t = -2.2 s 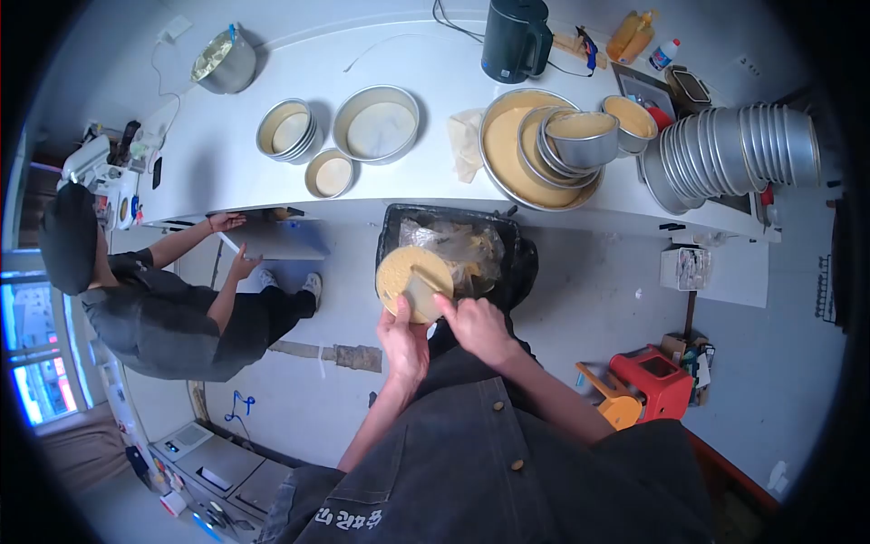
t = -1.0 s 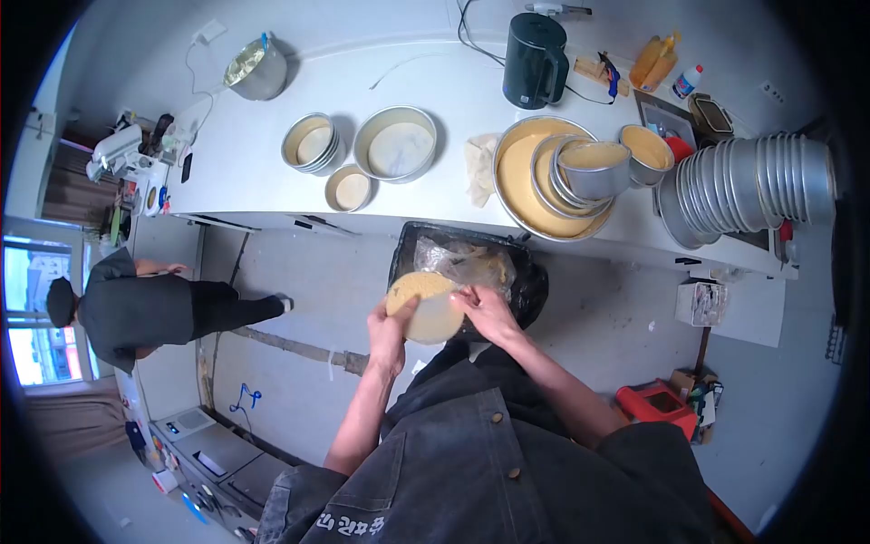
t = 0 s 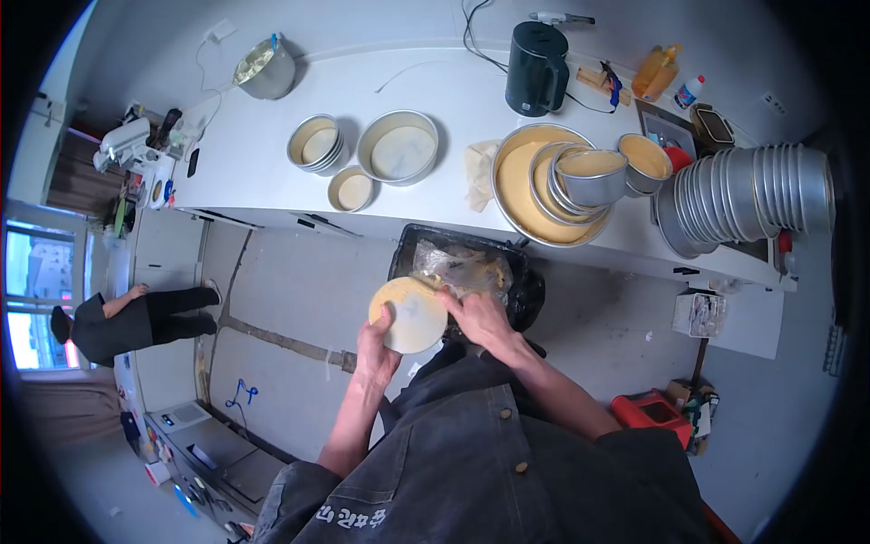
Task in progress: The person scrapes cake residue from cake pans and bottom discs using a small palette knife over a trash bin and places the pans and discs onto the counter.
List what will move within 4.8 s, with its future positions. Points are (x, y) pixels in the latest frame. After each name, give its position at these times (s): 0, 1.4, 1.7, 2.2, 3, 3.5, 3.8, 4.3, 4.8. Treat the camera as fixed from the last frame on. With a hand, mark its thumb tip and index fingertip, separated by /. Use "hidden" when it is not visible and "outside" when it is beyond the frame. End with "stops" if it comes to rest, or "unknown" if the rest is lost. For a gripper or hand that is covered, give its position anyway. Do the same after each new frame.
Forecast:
round metal pan bottom disc: (408, 314) (407, 321) (412, 325) (412, 270) (395, 312) (398, 311) (410, 309) (455, 185) (456, 175)
small palette knife with black handle: (432, 288) (427, 303) (438, 304) (422, 293) (425, 300) (490, 339) (523, 358) (569, 383) (591, 376)
left hand: (382, 304)/(398, 296) (406, 327)/(405, 313) (409, 328)/(408, 317) (395, 282)/(407, 269) (381, 314)/(390, 305) (382, 309)/(389, 303) (394, 305)/(399, 299) (441, 201)/(451, 203) (577, 167)/(578, 198)
right hand: (439, 304)/(462, 306) (433, 319)/(465, 329) (440, 308)/(455, 320) (432, 305)/(457, 315) (429, 306)/(460, 318) (455, 297)/(478, 318) (461, 307)/(476, 327) (574, 370)/(558, 394) (592, 380)/(577, 402)

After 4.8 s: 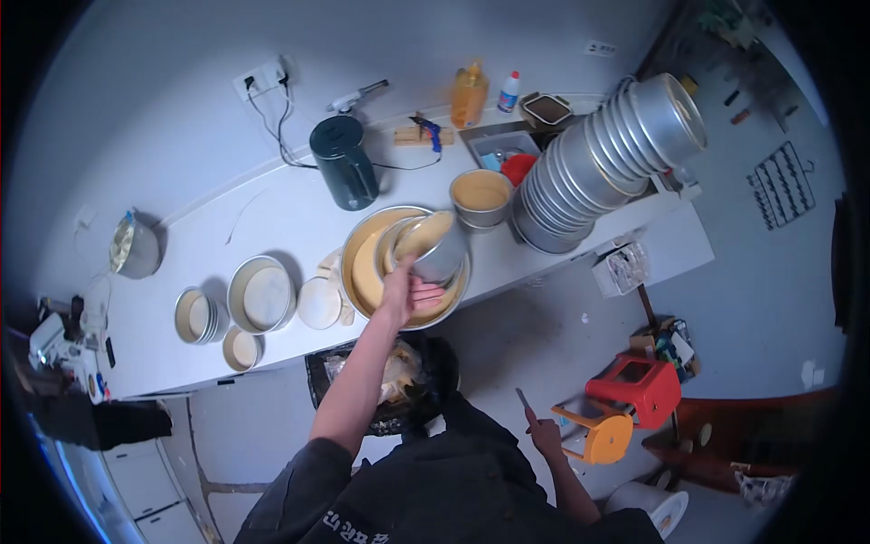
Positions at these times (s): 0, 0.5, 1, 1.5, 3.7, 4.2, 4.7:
small palette knife with black handle: (527, 408) (500, 333) (376, 357) (361, 405) (345, 392) (344, 395) (336, 442)
small aluminium cake pan ring: (432, 246) (377, 318) (335, 371) (317, 390) (313, 401) stops
left hand: (406, 253)/(419, 280) (347, 313)/(331, 303) (332, 400)/(303, 356) (317, 428)/(262, 393) (311, 433)/(275, 399) (304, 435)/(256, 409) (305, 423)/(273, 391)
right hand: (528, 412)/(529, 434) (498, 349)/(501, 357) (397, 378)/(398, 367) (357, 416)/(357, 418) (358, 410)/(353, 406) (351, 407)/(352, 400) (336, 447)/(343, 451)

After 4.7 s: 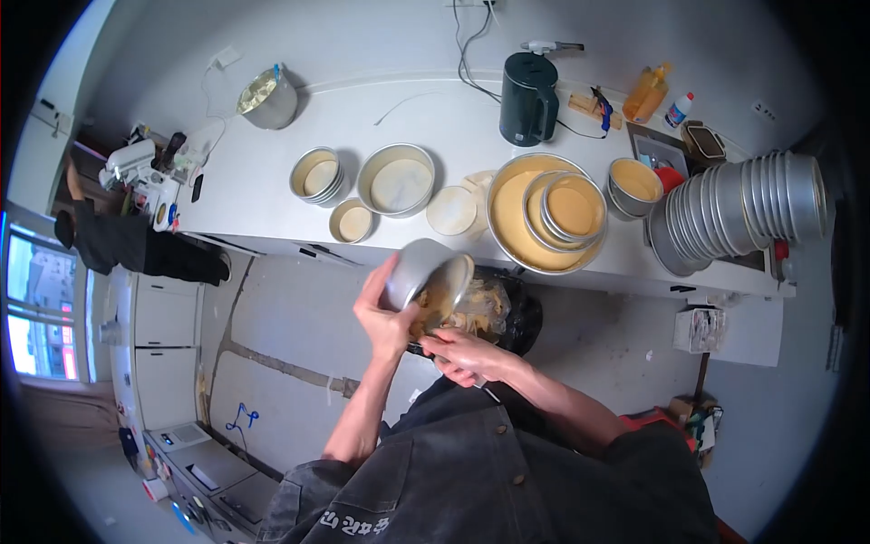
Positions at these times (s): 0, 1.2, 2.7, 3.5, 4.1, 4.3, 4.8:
small palette knife with black handle: (428, 339) hidden (455, 280) (459, 294) (471, 276) (475, 270) (441, 312)
small aluminium cake pan ring: (428, 286) (431, 302) (409, 255) (428, 272) (431, 280) (426, 282) (411, 278)
left hand: (417, 304)/(401, 258) (424, 346)/(460, 335) (390, 281)/(359, 235) (404, 291)/(395, 237) (416, 305)/(404, 252) (408, 304)/(394, 252) (378, 297)/(368, 249)
right hand: (428, 343)/(430, 351) (484, 333)/(489, 329) (463, 302)/(471, 300) (477, 316)/(479, 306) (469, 309)/(476, 301) (486, 289)/(493, 282) (467, 321)/(473, 317)

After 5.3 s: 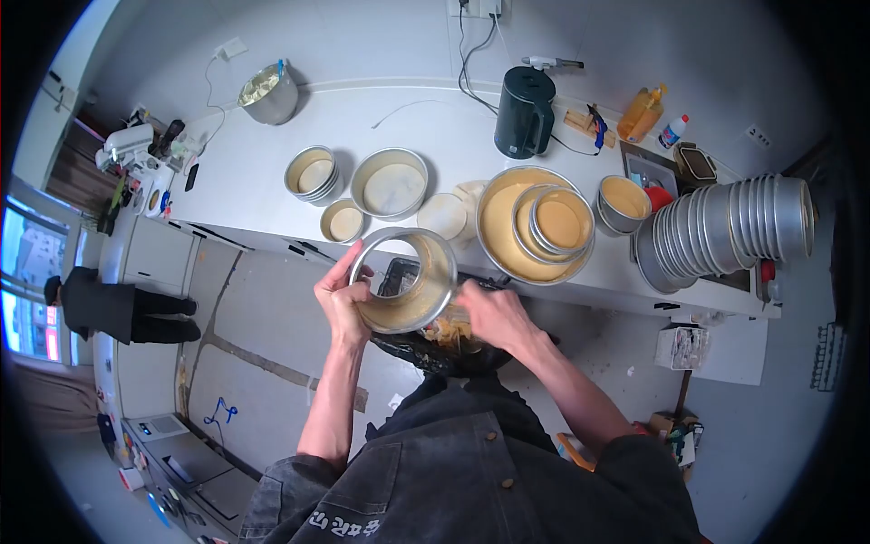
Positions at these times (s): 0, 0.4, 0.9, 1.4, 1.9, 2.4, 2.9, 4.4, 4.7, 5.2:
small palette knife with black handle: (446, 287) (453, 270) (430, 316) (459, 265) (431, 292) (427, 287) (432, 281) (424, 323) (434, 312) (450, 292)
small aluminium cake pan ring: (402, 280) (411, 263) (415, 269) (419, 277) (397, 264) (395, 265) (397, 267) (405, 271) (401, 282) (405, 273)
left hand: (366, 296)/(361, 244) (393, 300)/(356, 244) (388, 284)/(370, 236) (400, 299)/(381, 247) (373, 286)/(345, 249) (373, 289)/(341, 250) (380, 294)/(342, 256) (399, 298)/(381, 250) (390, 306)/(374, 257) (393, 307)/(356, 253)
right hand: (465, 297)/(476, 294) (455, 297)/(454, 298) (447, 326)/(450, 320) (465, 300)/(473, 294) (449, 316)/(456, 316) (434, 321)/(439, 320) (439, 308)/(438, 303) (425, 334)/(424, 321) (444, 304)/(450, 303) (444, 306)/(447, 308)

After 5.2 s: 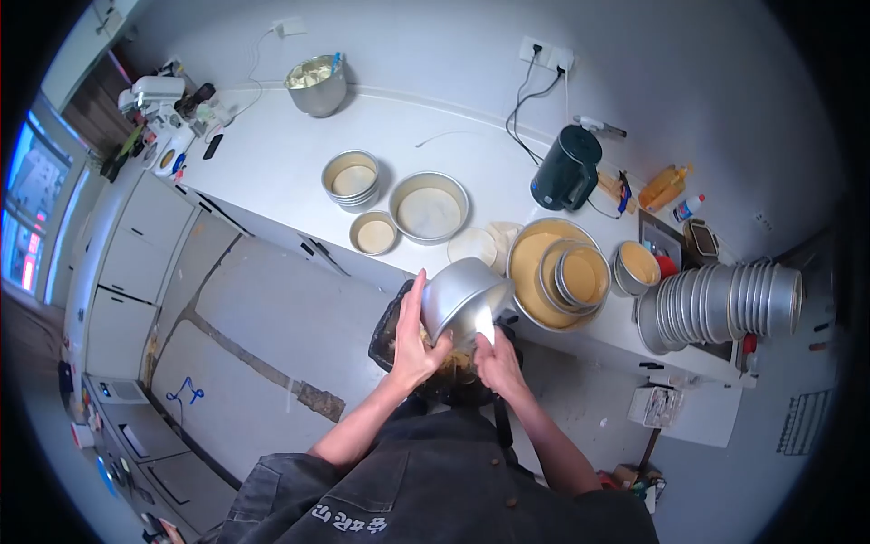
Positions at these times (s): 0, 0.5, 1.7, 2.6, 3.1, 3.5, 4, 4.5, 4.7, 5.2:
round metal pan bottom disc: (472, 248) (472, 248) (472, 248) (468, 251) (366, 306) (351, 232) (353, 175) stops
small palette knife with black handle: (485, 326) (494, 433) (498, 396) (467, 289) (428, 274) (510, 385) (526, 466) (543, 472) (549, 485) (553, 465)
small aluminium cake pan ring: (465, 303) (472, 316) (422, 341) (333, 327) (366, 308) (347, 227) (351, 172) stops
beige cloth: (502, 239) (502, 239) (502, 239) (502, 239) (502, 239) (502, 239) (502, 239) (502, 239) (501, 236) (390, 318)
left hand: (446, 334)/(420, 275) (458, 344)/(458, 296) (409, 368)/(434, 371) (305, 332)/(316, 334) (339, 312)/(340, 305) (323, 238)/(333, 244) (325, 185)/(330, 189) (486, 261)/(496, 238) (491, 258)/(501, 241) (397, 319)/(391, 313)
right hand: (479, 338)/(479, 340) (456, 380)/(448, 385) (492, 386)/(490, 393) (468, 259)/(471, 270) (408, 290)/(416, 289) (492, 402)/(504, 408) (503, 472)/(510, 479) (521, 479)/(524, 489) (526, 490)/(530, 501) (534, 472)/(537, 480)

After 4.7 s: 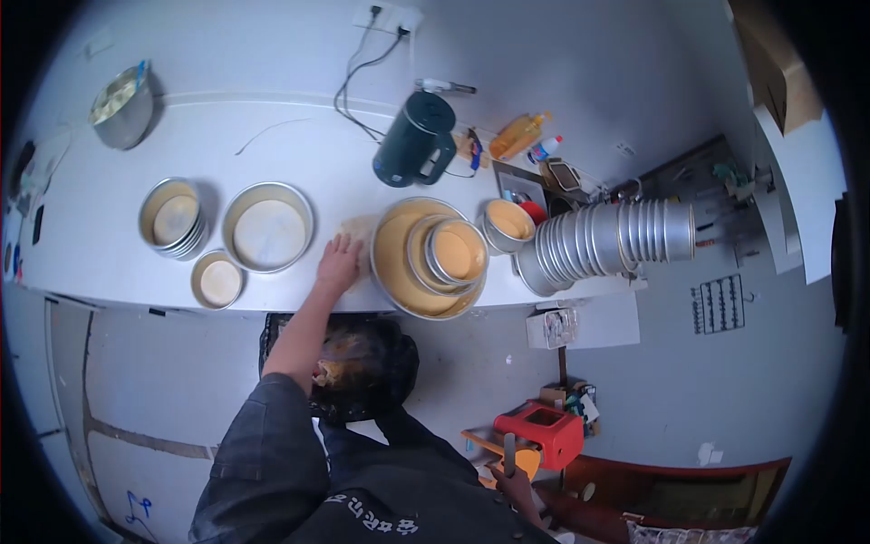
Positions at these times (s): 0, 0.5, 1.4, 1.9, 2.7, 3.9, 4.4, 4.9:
small palette knife with black handle: (510, 457) (499, 434) (540, 230) (531, 236) (517, 234) (472, 412) (439, 340) (502, 347)
beige cloth: (355, 234) (272, 365) (344, 254) stops
short stack of small cake pans: (507, 224) (507, 224) (507, 224) (507, 230) (486, 242) (495, 259) stops
large cake pan with nested pans: (428, 258) (428, 258) (428, 258) (431, 258) (452, 259) stops
small aluminium cake pan ring: hidden hidden hidden hidden (503, 239) (416, 386) (442, 363) (505, 244)
crumb-coated pan bottom disc: hidden hidden hidden hidden (489, 244) hidden (366, 368) (366, 364)
left hand: (353, 263)/(358, 241) (280, 367)/(271, 363) (403, 312)/(365, 301) (408, 300)/(382, 287) (383, 378)/(376, 367) (378, 378)/(388, 374) (379, 384)/(378, 376) (358, 394)/(358, 374)
right hand: (492, 471)/(501, 476) (486, 448)/(492, 452) (537, 231)/(528, 246) (523, 246)/(519, 251) (514, 254)/(510, 248) (402, 387)/(405, 386) (426, 372)/(430, 375) (513, 268)/(497, 277)

